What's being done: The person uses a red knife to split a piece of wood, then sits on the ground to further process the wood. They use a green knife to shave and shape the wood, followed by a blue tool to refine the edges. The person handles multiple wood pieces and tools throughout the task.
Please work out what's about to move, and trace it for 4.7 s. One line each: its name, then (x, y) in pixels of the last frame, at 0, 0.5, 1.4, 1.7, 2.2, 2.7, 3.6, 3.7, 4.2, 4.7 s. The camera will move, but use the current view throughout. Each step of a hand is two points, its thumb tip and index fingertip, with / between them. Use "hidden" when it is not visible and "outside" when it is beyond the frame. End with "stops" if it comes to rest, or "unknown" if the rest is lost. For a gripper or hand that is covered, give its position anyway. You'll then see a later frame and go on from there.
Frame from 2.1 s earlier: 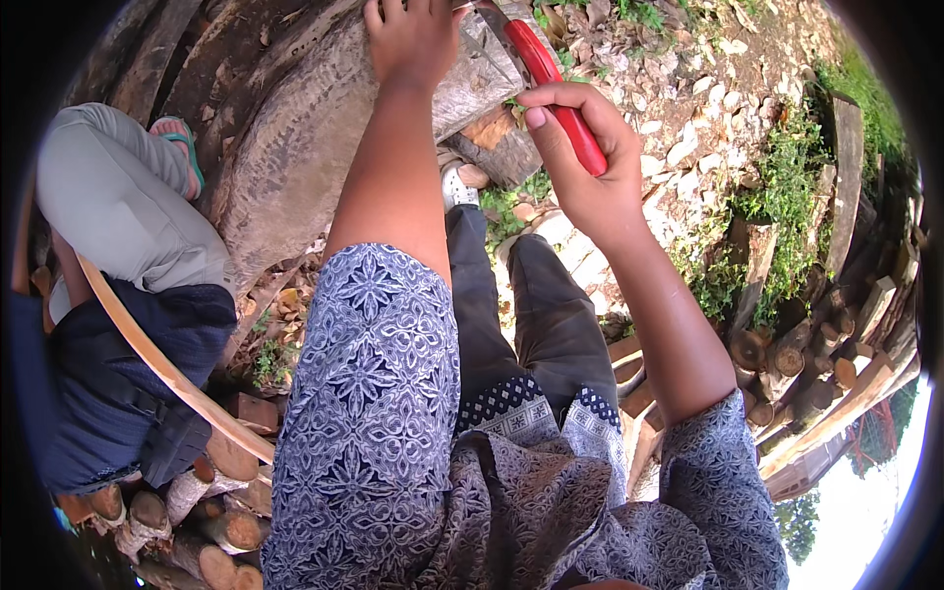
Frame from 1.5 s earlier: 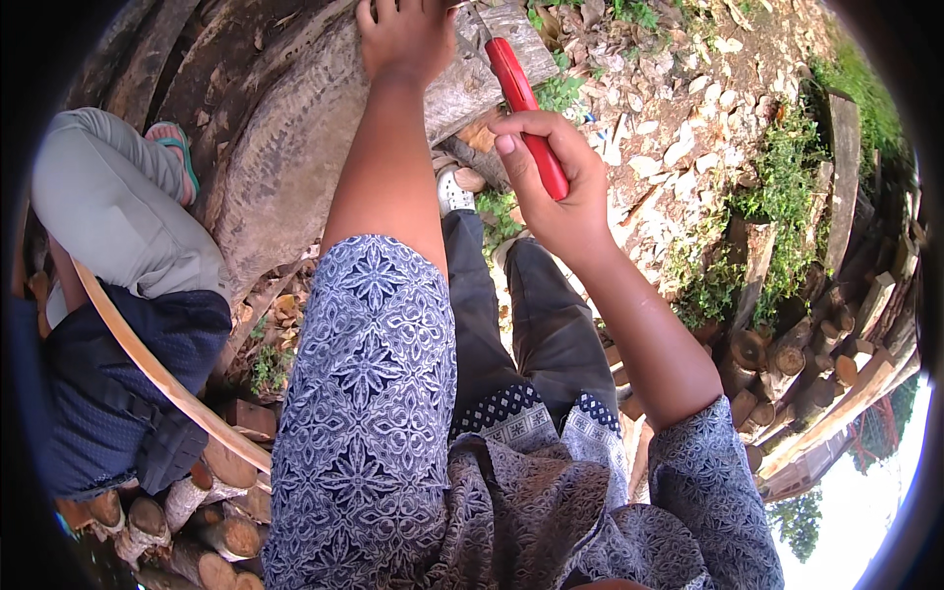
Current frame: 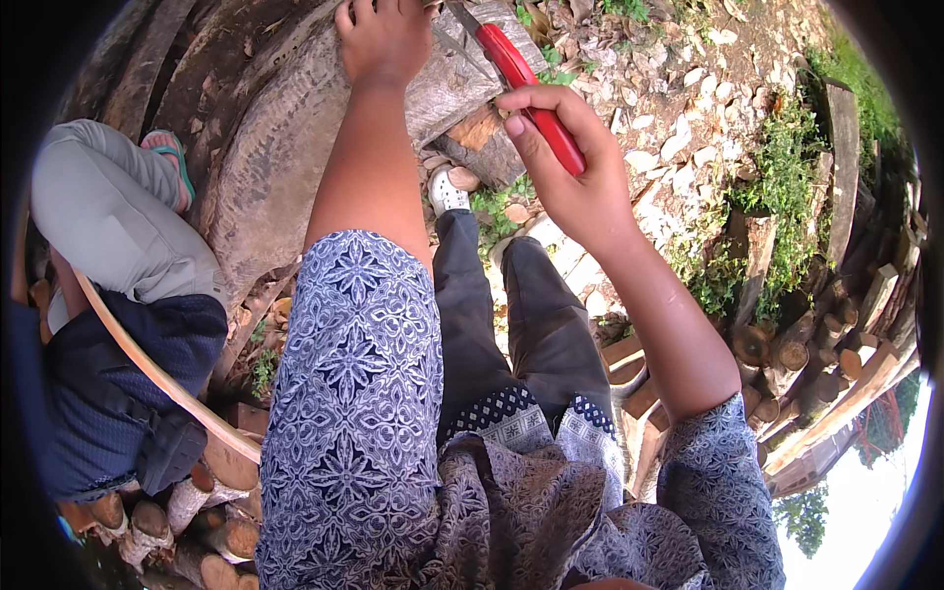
red-handled pruning saw: (497, 47) (502, 17) (498, 24) (505, 81) (498, 63) outside (490, 53) (487, 15) outside (504, 1)
small pale wood strip: (434, 4) outside outside outside outside outside outside outside outside outside
left hand: (420, 15)/(403, 2) (427, 13)/(409, 2) (434, 14)/(415, 5) (431, 8)/(412, 3) (433, 16)/(413, 10) (433, 17)/(416, 11) (445, 18)/(423, 11) (446, 23)/(421, 14) (446, 18)/(427, 11) (430, 23)/(414, 20)
right hand: (515, 126)/(506, 109) (465, 38)/(453, 24) (525, 97)/(513, 88) (518, 170)/(513, 154) (516, 162)/(510, 143) (428, 35)/(428, 22) (504, 151)/(497, 133) (511, 98)/(502, 82) (555, 59)/(539, 49) (547, 79)/(530, 62)

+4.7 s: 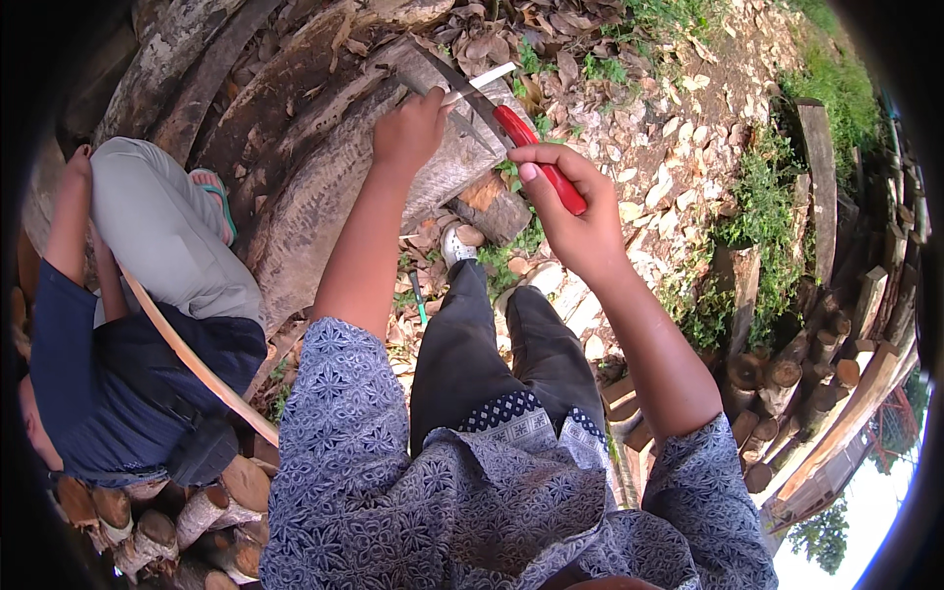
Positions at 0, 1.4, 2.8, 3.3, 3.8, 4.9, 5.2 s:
red-handled pruning saw: (500, 117) (459, 106) (430, 85) (432, 76) (444, 111) (456, 95) (451, 99)
left hand: (446, 109)/(434, 105) (438, 100)/(424, 92) (446, 105)/(434, 100) (444, 105)/(432, 98) (440, 105)/(428, 97) (437, 95)/(424, 88) (434, 94)/(423, 88)
right hand: (526, 170)/(516, 157) (478, 166)/(470, 159) (476, 144)/(467, 148) (452, 128)/(447, 132) (459, 179)/(453, 176) (478, 142)/(471, 137) (476, 148)/(468, 142)

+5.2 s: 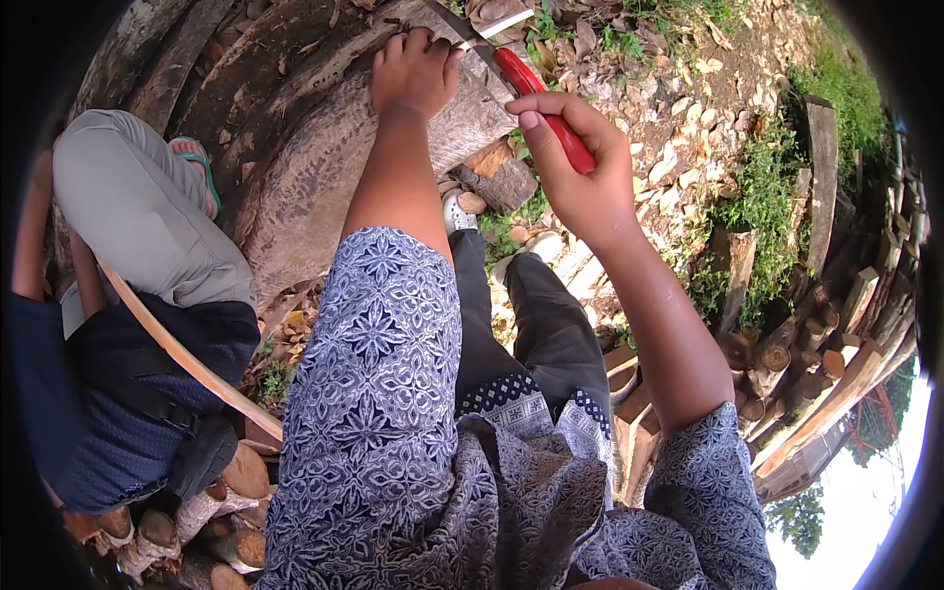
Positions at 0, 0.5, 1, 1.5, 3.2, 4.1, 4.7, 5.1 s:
red-handled pruning saw: (501, 60) (535, 92) (542, 18) (671, 239) (526, 366) (562, 331) (481, 339) (445, 317)
small pale wood strip: (481, 37) (481, 41) (454, 58) (444, 55) (727, 107) (720, 219) (717, 232) (709, 239)
left hand: (453, 52)/(441, 46) (457, 58)/(441, 54) (459, 59)/(445, 54) (452, 62)/(434, 52) (723, 122)/(712, 116) (710, 224)/(705, 217) (716, 228)/(710, 224) (709, 237)/(702, 231)
right hand: (528, 120)/(516, 111) (567, 188)/(553, 179) (540, 92)/(534, 85) (681, 292)/(677, 277) (533, 396)/(513, 403) (543, 328)/(541, 331) (464, 316)/(456, 317) (435, 290)/(428, 287)

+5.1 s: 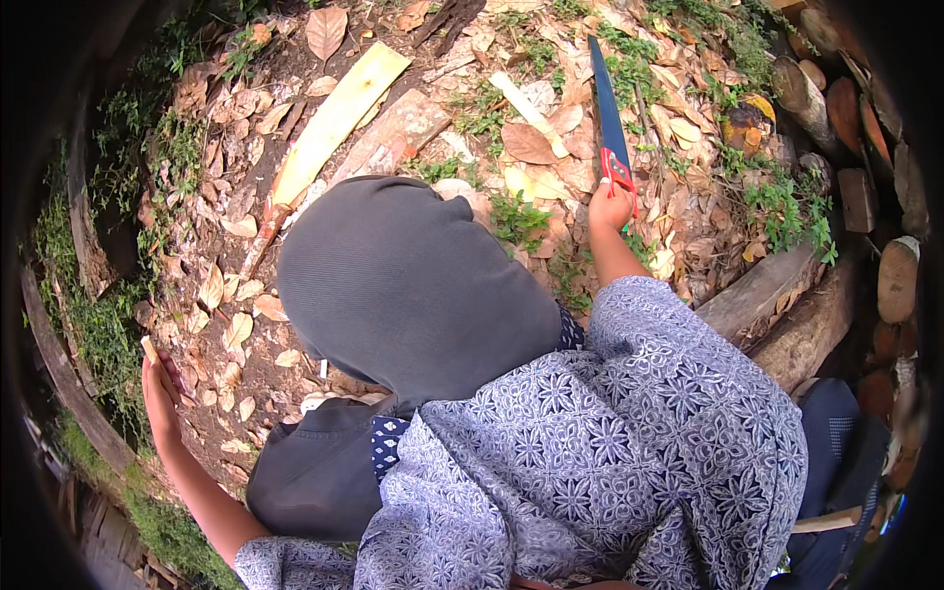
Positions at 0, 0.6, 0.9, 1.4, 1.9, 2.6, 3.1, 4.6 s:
red-handled pruning saw: (612, 133) (593, 120) (550, 55) stops
small pale wood strip: (150, 351) (195, 264) (253, 208) (287, 168) (243, 226) (242, 327) (245, 315) hidden
long yellow wood slat: (333, 125) (333, 125) (333, 125) (334, 132) (293, 170) (283, 257) (280, 241) (273, 237)
wide bark-backed wood slat: (383, 145) (383, 145) (383, 145) (383, 145) (386, 166) (398, 150) (388, 158) (375, 187)
left hand: (154, 359)/(165, 351) (203, 275)/(210, 269) (274, 220)/(255, 225) (307, 201)/(286, 183) (268, 250)/(240, 239) (262, 319)/(248, 336) (251, 308)/(251, 328) (259, 302)/(267, 330)
right hand: (605, 180)/(608, 184) (580, 165)/(588, 172) (498, 71)/(496, 72) (314, 99)/(314, 108) (443, 106)/(448, 99) (442, 99)/(464, 84) (441, 92)/(461, 87) (336, 79)/(351, 90)

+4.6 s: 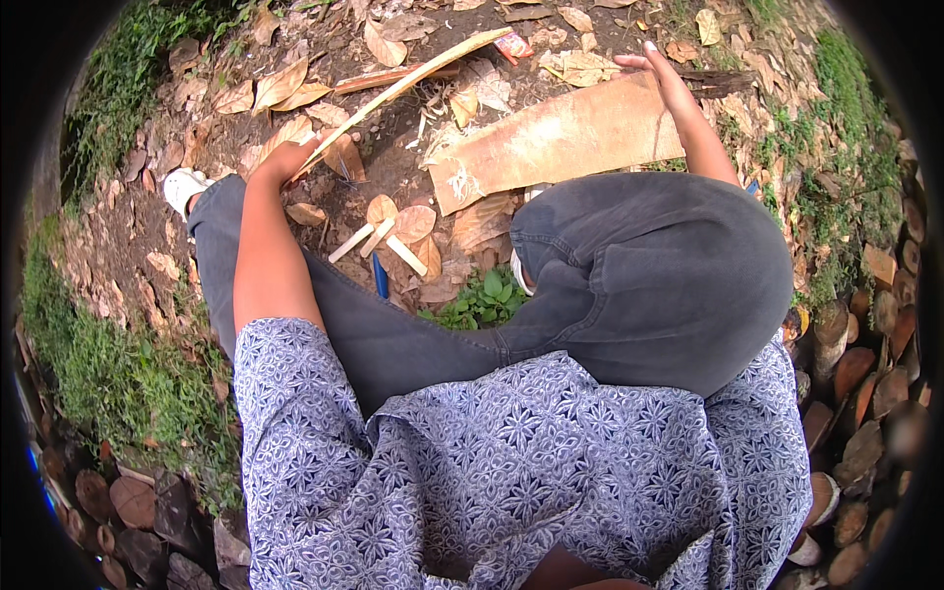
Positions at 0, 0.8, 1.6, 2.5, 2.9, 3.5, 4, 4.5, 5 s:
small pale wood strip: hidden (249, 123) (442, 109) (437, 121) (431, 114) (427, 107) (465, 105) (446, 112) (437, 137)
long yellow wood slat: (397, 87) (333, 77) (321, 83) stops
wide bark-backed wood slat: (558, 142) (532, 143) (465, 121) (463, 126) (461, 124) (463, 116) (483, 119) (475, 119) (454, 143)
left hand: (322, 136)/(302, 169) (262, 117)/(247, 139) (453, 151)/(429, 115) (436, 158)/(420, 114) (437, 156)/(414, 109) (436, 151)/(412, 109) (471, 153)/(452, 109) (464, 158)/(435, 118) (452, 182)/(422, 140)
right hand: (640, 46)/(617, 57) (638, 72)/(626, 79) (571, 93)/(561, 96) (573, 119)/(568, 109) (573, 121)/(566, 114) (576, 118)/(572, 110) (599, 98)/(595, 103) (583, 86)/(581, 91) (559, 107)/(559, 100)

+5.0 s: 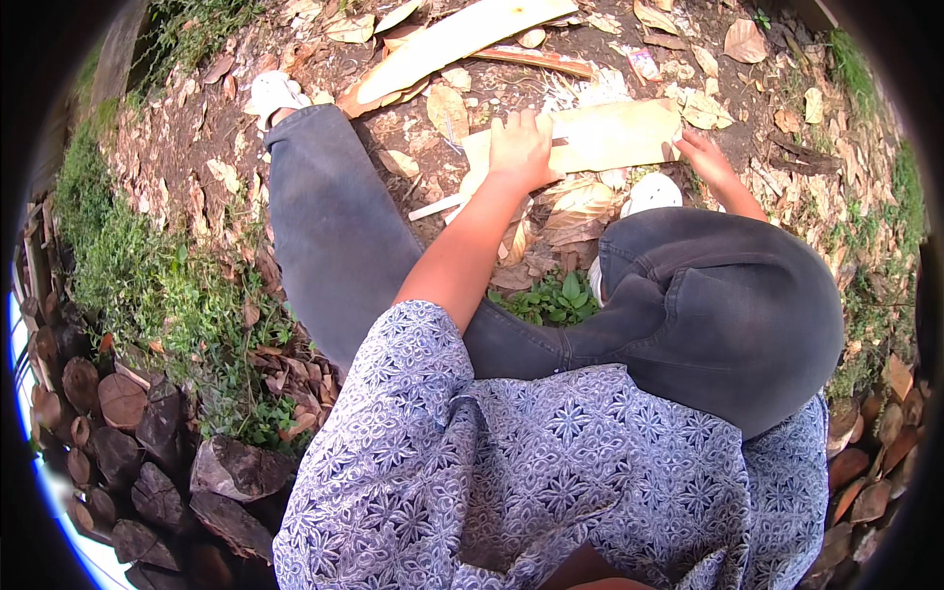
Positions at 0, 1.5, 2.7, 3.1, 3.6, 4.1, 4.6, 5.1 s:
small pale wood strip: (555, 128) (644, 266) (704, 106) (710, 104) (725, 111) (698, 109) (637, 119) (625, 132)
long yellow wood slat: (447, 43) (447, 43) (560, 9) (572, 117) (580, 61) (560, 134) (546, 144) (550, 143)
wide bark-backed wood slat: (572, 140) (587, 164) (587, 164) (587, 164) (587, 164) (587, 164) (587, 164) hidden
left hand: (557, 177)/(539, 126) (637, 242)/(644, 147) (538, 43)/outside (577, 145)/(551, 90) (557, 79)/(546, 30) (563, 161)/(552, 98) (547, 178)/(528, 115) (591, 173)/(587, 122)
right hand: (673, 140)/(672, 131) (740, 371)/(728, 277) (711, 110)/(703, 105) (711, 113)/(710, 101) (731, 113)/(716, 96) (674, 117)/(678, 119) (637, 131)/(631, 121) (616, 140)/(630, 124)

